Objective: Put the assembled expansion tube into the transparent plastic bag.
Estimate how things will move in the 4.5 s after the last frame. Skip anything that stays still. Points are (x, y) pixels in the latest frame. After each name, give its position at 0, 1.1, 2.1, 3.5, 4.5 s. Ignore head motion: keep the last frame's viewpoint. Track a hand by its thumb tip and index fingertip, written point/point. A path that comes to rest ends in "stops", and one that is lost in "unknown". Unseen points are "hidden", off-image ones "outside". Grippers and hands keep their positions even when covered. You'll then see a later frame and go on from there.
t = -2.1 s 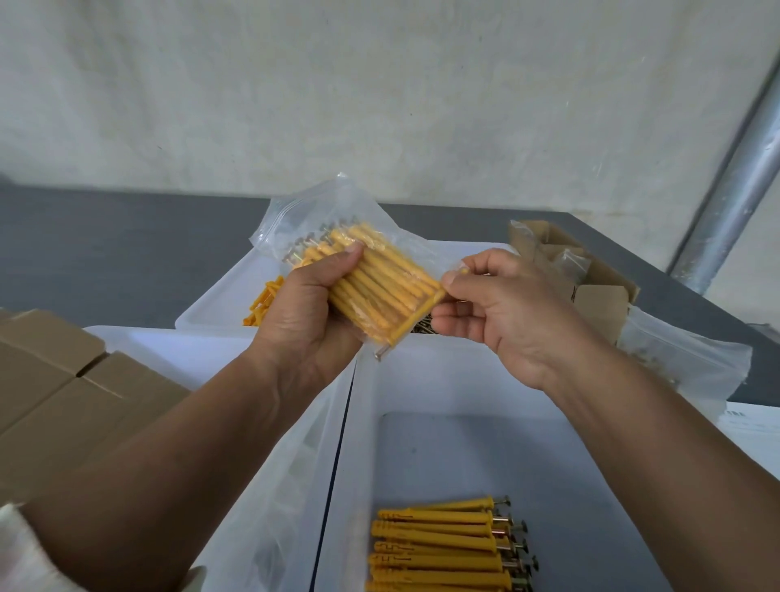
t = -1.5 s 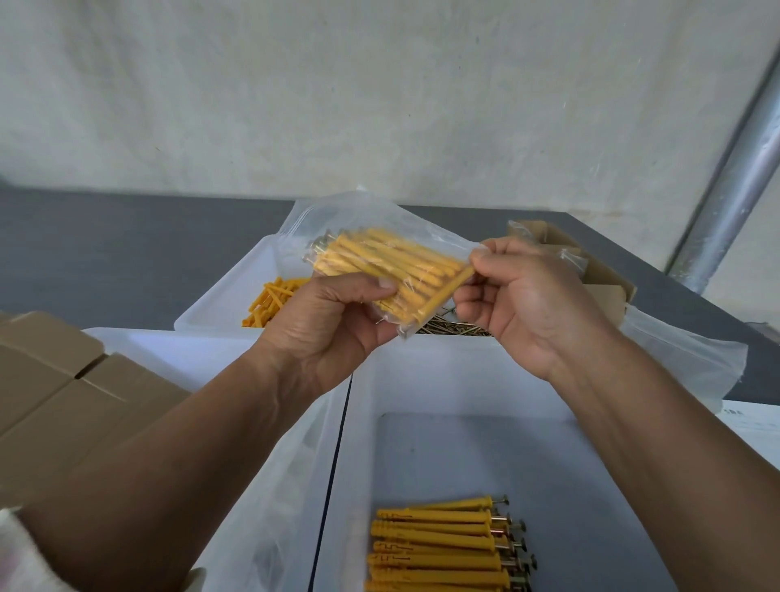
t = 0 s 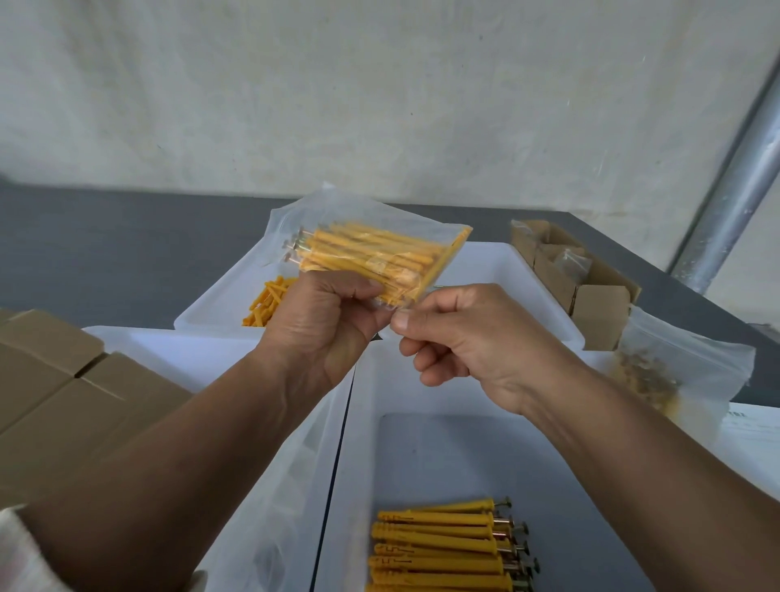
clear plastic bag of yellow expansion tubes: (366, 250) (416, 279) (417, 300) (420, 310) (395, 290)
left hand: (387, 293)/(394, 249) (315, 211)/(359, 234) (411, 308)/(430, 285) (426, 326)/(434, 313) (392, 285)/(406, 279)
right hand: (388, 321)/(395, 332) (482, 237)/(442, 250) (471, 235)/(445, 271) (494, 279)/(510, 276) (462, 253)/(455, 252)

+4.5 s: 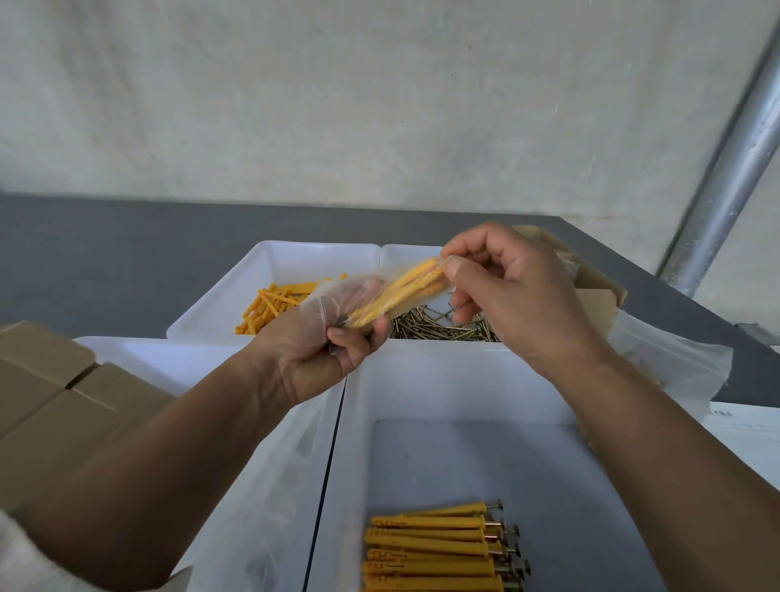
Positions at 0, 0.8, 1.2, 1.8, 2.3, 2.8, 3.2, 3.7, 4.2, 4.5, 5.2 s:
clear plastic bag of yellow expansion tubes: (384, 297) (386, 300) (383, 295) (397, 302) (400, 290) (391, 274) (392, 279) (389, 288) (386, 282) (394, 293) (387, 297)
left hand: (381, 292)/(394, 286) (391, 291)/(402, 289) (380, 271)/(387, 295) (417, 306)/(414, 303) (392, 292)/(406, 282) (387, 285)/(388, 282) (395, 285)/(402, 280) (395, 291)/(398, 289) (386, 262)/(393, 284) (401, 302)/(415, 300) (381, 327)/(410, 307)
right hand: (448, 260)/(441, 259) (456, 268)/(443, 262) (458, 294)/(439, 282) (471, 279)/(459, 255) (471, 285)/(475, 259) (456, 275)/(466, 270) (458, 270)/(464, 254) (465, 276)/(442, 263) (448, 291)/(432, 270) (449, 283)/(436, 268) (437, 288)/(428, 278)

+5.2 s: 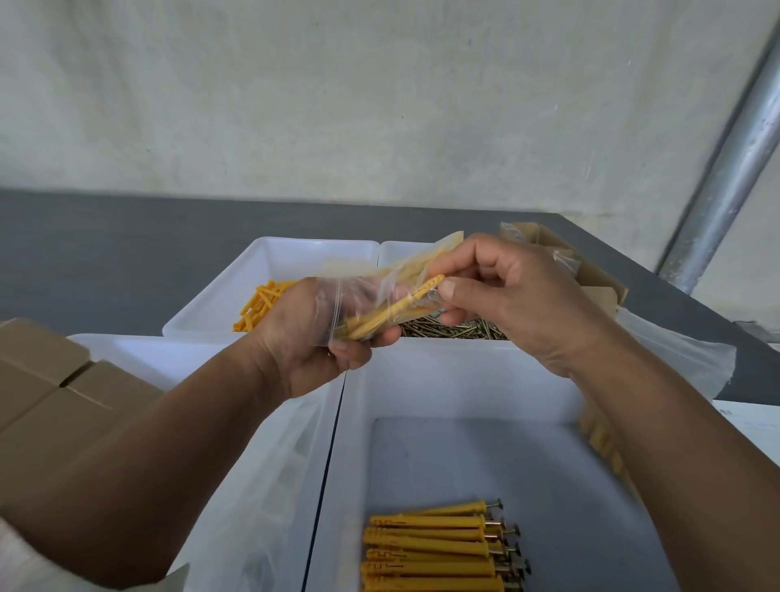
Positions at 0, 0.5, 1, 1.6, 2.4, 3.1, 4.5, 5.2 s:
clear plastic bag of yellow expansion tubes: (388, 294) (379, 307) (383, 310) (388, 305) (393, 310) (396, 303) (391, 307) (388, 308)
left hand: (381, 325)/(411, 305) (367, 317)/(395, 314) (379, 322)/(411, 312) (380, 312)/(415, 305) (370, 331)/(400, 327) (394, 310)/(423, 305) (403, 326)/(416, 314) (386, 321)/(417, 315)
right hand: (439, 285)/(430, 276) (423, 309)/(422, 299) (424, 312)/(429, 302) (427, 310)/(421, 293) (434, 315)/(421, 299) (435, 298)/(446, 293) (444, 307)/(448, 299) (440, 301)/(431, 290)

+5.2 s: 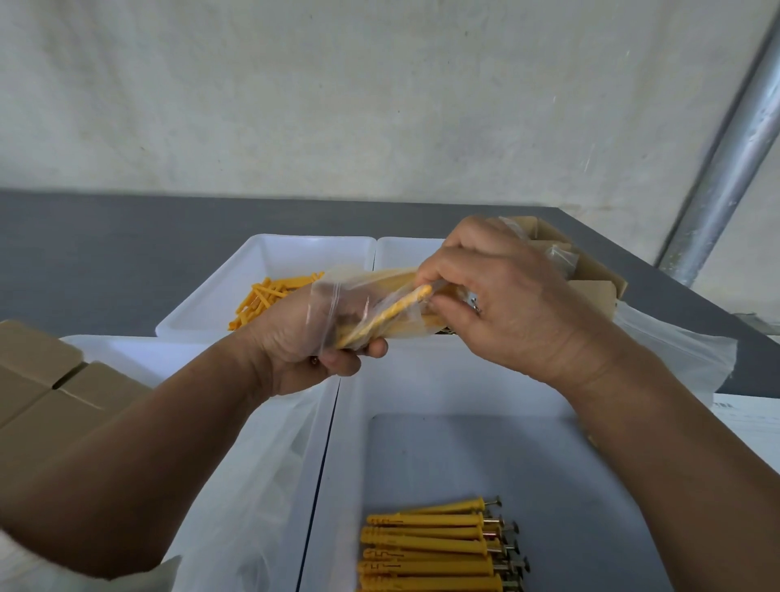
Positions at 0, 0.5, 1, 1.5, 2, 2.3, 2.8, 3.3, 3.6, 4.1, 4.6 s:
clear plastic bag of yellow expansion tubes: (383, 305) (394, 305) (387, 298) (394, 283) (395, 280) (405, 283) (401, 287) (404, 284) (401, 293) (401, 291) (402, 284)
left hand: (380, 318)/(412, 312) (379, 322)/(415, 320) (366, 305)/(414, 303) (374, 296)/(412, 285) (378, 320)/(415, 300) (386, 326)/(433, 297) (384, 329)/(422, 310) (380, 328)/(409, 315) (380, 329)/(404, 323) (402, 295)/(410, 305) (388, 294)/(405, 295)
right hand: (436, 297)/(426, 286) (447, 294)/(434, 283) (441, 279)/(458, 263) (412, 274)/(432, 294) (433, 300)/(448, 295) (447, 301)/(458, 295) (425, 298)/(434, 301) (452, 305)/(447, 294) (470, 316)/(456, 299) (467, 313)/(451, 302) (454, 304)/(429, 313)

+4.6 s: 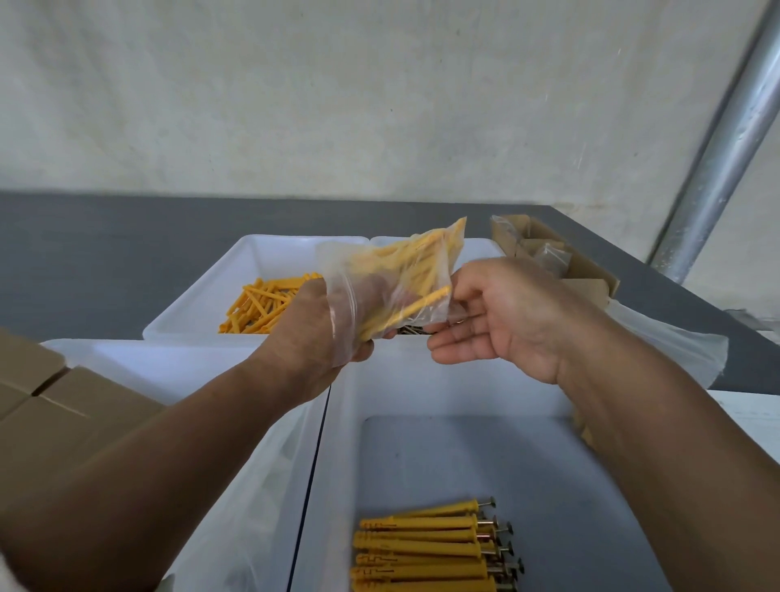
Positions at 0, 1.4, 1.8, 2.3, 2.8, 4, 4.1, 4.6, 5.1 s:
clear plastic bag of yellow expansion tubes: (392, 284) (391, 295) (396, 318) (384, 332) (400, 391) (411, 387) (413, 388) (435, 321) (420, 409)
left hand: (379, 295)/(396, 296) (370, 310)/(362, 306) (366, 309)/(378, 304) (347, 303)/(357, 303) (418, 297)/(428, 325) (369, 310)/(376, 299) (377, 314)/(386, 301) (390, 350)/(402, 330) (371, 372)/(389, 366)
right hand: (445, 304)/(421, 314) (467, 251)/(472, 271) (449, 262)/(425, 294) (377, 342)/(388, 318) (393, 428)/(399, 404) (408, 366)/(416, 312) (405, 353)/(414, 337) (459, 247)/(465, 260) (486, 348)/(470, 355)

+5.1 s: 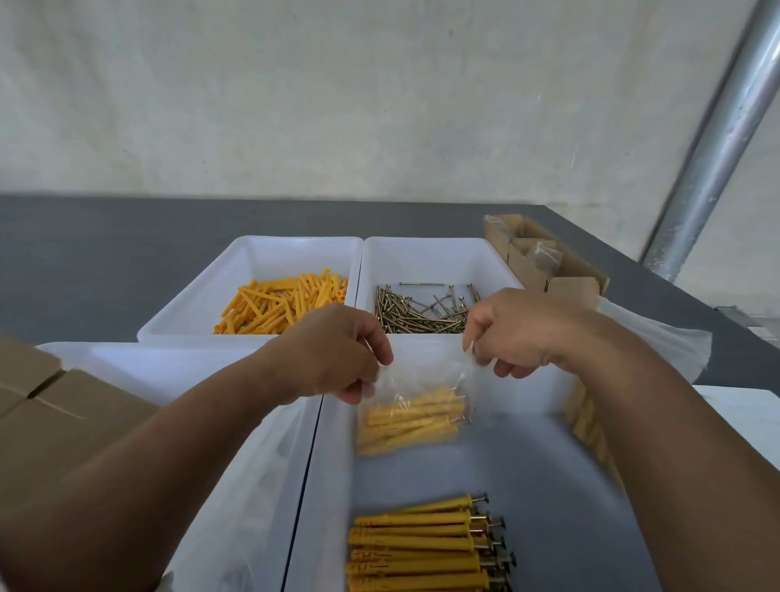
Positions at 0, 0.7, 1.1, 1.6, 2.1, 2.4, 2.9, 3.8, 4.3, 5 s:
clear plastic bag of yellow expansion tubes: (414, 406) (422, 411) (421, 415) (420, 405) (418, 365) (434, 391) (427, 386) (430, 392) (430, 365) (416, 319)
left hand: (366, 370)/(384, 365) (357, 352)/(382, 357) (363, 349)/(375, 355) (433, 361)/(433, 338) (410, 329)/(424, 332) (409, 372)/(426, 354) (395, 364)/(420, 344) (399, 350)/(416, 342) (408, 347)/(414, 319) (421, 331)/(438, 309)
right hand: (479, 346)/(463, 353) (495, 410)/(505, 402) (490, 392)/(495, 391) (448, 340)/(458, 347) (433, 345)/(450, 325) (431, 353)/(428, 340) (416, 353)/(436, 320) (442, 370)/(453, 347) (449, 310)/(474, 296) (437, 250)/(451, 218)

